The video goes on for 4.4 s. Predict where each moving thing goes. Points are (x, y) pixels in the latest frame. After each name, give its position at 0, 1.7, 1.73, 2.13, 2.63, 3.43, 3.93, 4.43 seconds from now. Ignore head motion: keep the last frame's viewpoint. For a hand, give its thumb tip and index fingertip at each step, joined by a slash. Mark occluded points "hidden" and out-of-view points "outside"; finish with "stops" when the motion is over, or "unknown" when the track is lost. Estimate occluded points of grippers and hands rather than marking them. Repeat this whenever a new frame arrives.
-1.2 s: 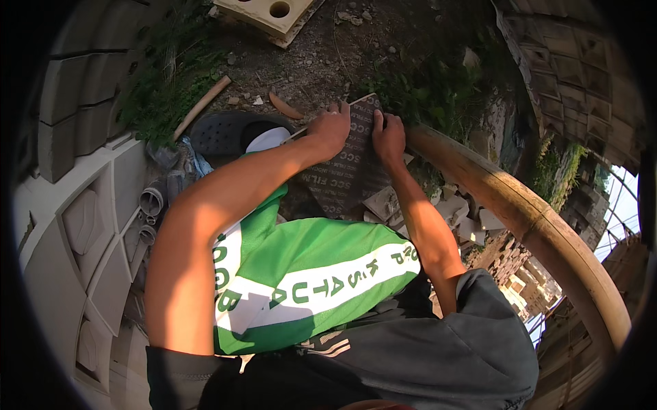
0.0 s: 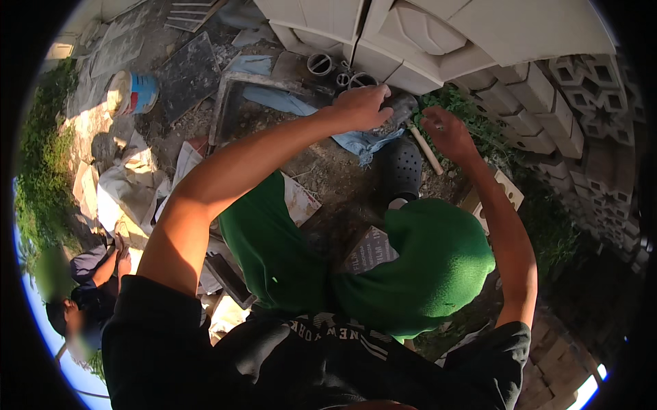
white woven sack: (246, 190) (246, 190) (246, 190) (246, 190) (246, 190) (246, 190) (256, 215) (251, 220)
left hand: (391, 113)/(384, 95) (229, 214)/(216, 206) (231, 211)/(218, 202) (219, 199)/(210, 194) (210, 230)/(204, 225) (279, 244)/(270, 234) (276, 240)/(273, 239) (273, 243)/(271, 242)
right hand: (427, 119)/(430, 111) (313, 131)/(305, 119) (318, 130)/(311, 118) (317, 144)/(312, 132) (282, 144)/(280, 135) (290, 163)/(297, 154) (274, 160)/(289, 158) (249, 161)/(260, 161)

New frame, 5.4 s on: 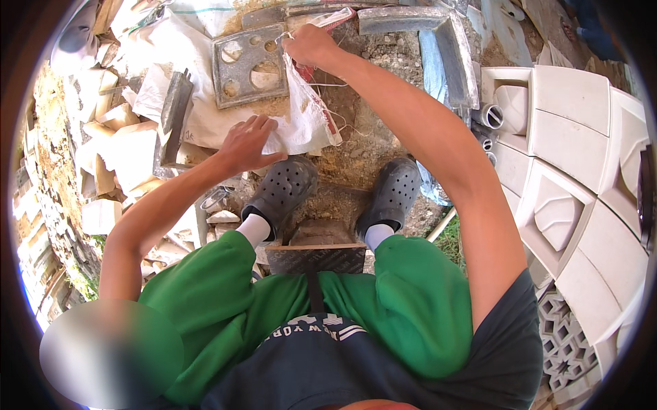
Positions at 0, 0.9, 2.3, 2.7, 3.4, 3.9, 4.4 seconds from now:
white woven sack: (262, 108) (251, 110) (242, 98) (242, 98) (241, 101) (218, 58) (222, 48)
square metal plate with round holes: (250, 66) (250, 66) (231, 14) outside (281, 8) (266, 11) (266, 11)
left hand: (279, 153)/(273, 129) (288, 145)/(283, 134) (201, 12)/(206, 18) (231, 15)/(239, 25) (253, 153)/(259, 129) (201, 62)/(202, 56) (190, 53)/(186, 52)
right hand: (284, 45)/(298, 54) (295, 64)/(296, 61) (260, 22)/(269, 8) outside (301, 47)/(303, 29) (308, 39)/(292, 31) outside

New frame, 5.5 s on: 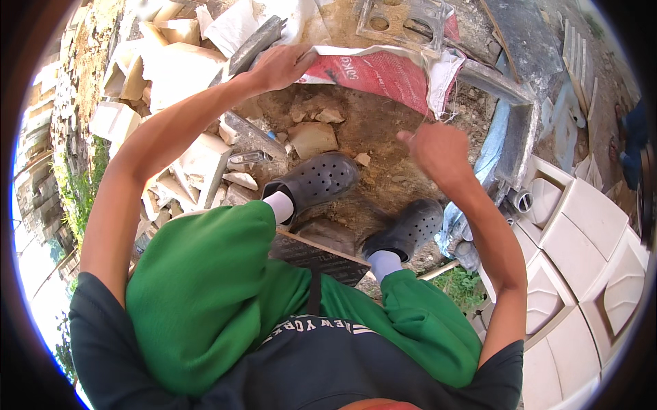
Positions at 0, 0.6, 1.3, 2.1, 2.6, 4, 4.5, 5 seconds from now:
white woven sack: (364, 67) (377, 68) (357, 30) (364, 82) (368, 75) (360, 68) stops
dark square base board: (526, 41) (526, 41) (526, 41) (526, 41) (526, 41) (526, 38) (532, 37) (561, 98)
flat beige block fragment: (312, 138) (304, 150) (306, 78) hidden hidden hidden hidden hidden
left hand: (315, 59)/(310, 60) (332, 34)/(329, 32) (311, 14)/(307, 14) (315, 107)/(317, 68) (378, 135)/(409, 111) (404, 137)/(425, 112) (386, 168)/(408, 143) (352, 164)/(366, 148)
right hand: (405, 140)/(420, 142) (317, 148)/(319, 128) (327, 85)/(333, 76) (373, 170)/(384, 142) (391, 159)/(397, 139) (525, 78)/(536, 82) (539, 60)/(536, 66) (595, 146)/(584, 137)

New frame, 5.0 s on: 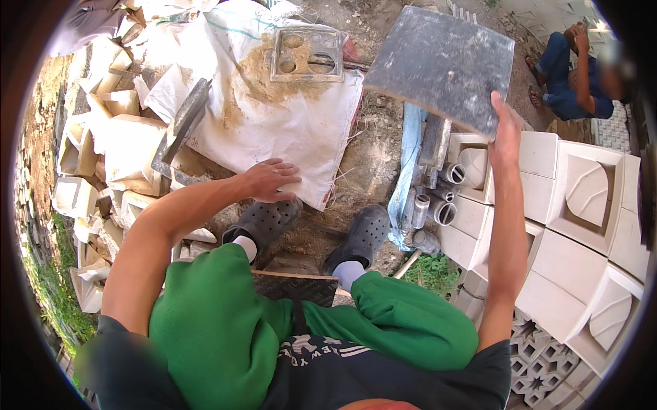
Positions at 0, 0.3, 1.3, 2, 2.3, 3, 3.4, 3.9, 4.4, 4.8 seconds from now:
dark square base board: (443, 70) (381, 129) (348, 146) (342, 148) stops
L-shaped metal mold half: (439, 133) (439, 133) (439, 133) (445, 98) (452, 94) (397, 130) (388, 126) (387, 111) (385, 110) (391, 121)
left hand: (291, 197)/(299, 180) (291, 193)/(291, 180) (302, 168)/(295, 150) (255, 158)/(259, 142) (268, 140)/(272, 124) (318, 113)/(319, 122) (312, 150)/(313, 137) (289, 95)/(289, 102) (286, 105)/(276, 83) (293, 101)/(291, 94)
right hand: (491, 93)/(481, 91) (426, 161)/(414, 157) (365, 183)/(381, 177) (429, 133)/(434, 129) (436, 141)/(438, 133) (398, 180)/(402, 165) (401, 179)/(403, 155) (382, 153)/(386, 144) (380, 163)/(387, 151) (375, 171)/(382, 159)

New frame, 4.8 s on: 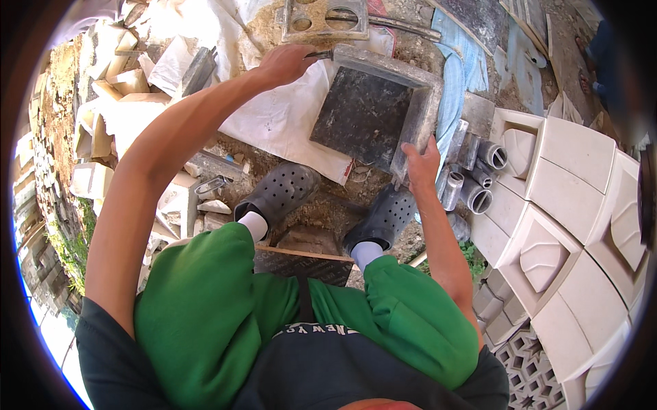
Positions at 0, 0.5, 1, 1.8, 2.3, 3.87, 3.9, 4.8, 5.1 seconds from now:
L-shaped metal mold half: (180, 138) (180, 138) (168, 139) (145, 76) (257, 148) (298, 154) (297, 155) (306, 171) (306, 171)
left hand: (314, 61)/(312, 53) (235, 38)/(223, 16) (194, 94)/(182, 90) outside (283, 88)/(273, 71) (317, 110)/(313, 96) (317, 109)/(312, 95) outside (269, 29)/outside
right hand: (406, 144)/(417, 130) (421, 141)/(435, 134) (420, 140)/(435, 133) (380, 136)/(368, 124) (370, 199)/(340, 209) (405, 199)/(407, 183) (406, 199)/(408, 183) (422, 163)/(428, 145) (414, 176)/(416, 162)

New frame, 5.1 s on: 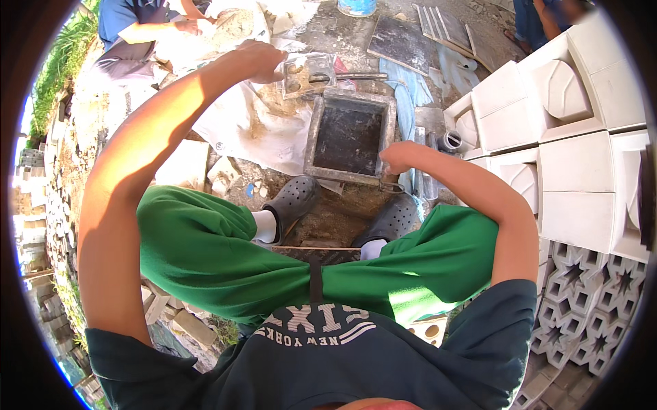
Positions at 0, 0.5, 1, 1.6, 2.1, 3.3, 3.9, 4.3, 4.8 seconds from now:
left hand: (280, 77)/(279, 59) (240, 40)/(241, 21) (306, 58)/(304, 52) (303, 100)/(307, 112) (326, 90)/(328, 100) (338, 91)/(339, 98) (328, 84)/(332, 75) (326, 101)/(345, 93) (320, 104)/(336, 93)
right hand: (391, 170)/(391, 163) (360, 119)/(361, 111) (381, 155)/(383, 143) (335, 183)/(334, 172) (349, 182)/(345, 179) (350, 182)/(347, 173) stops

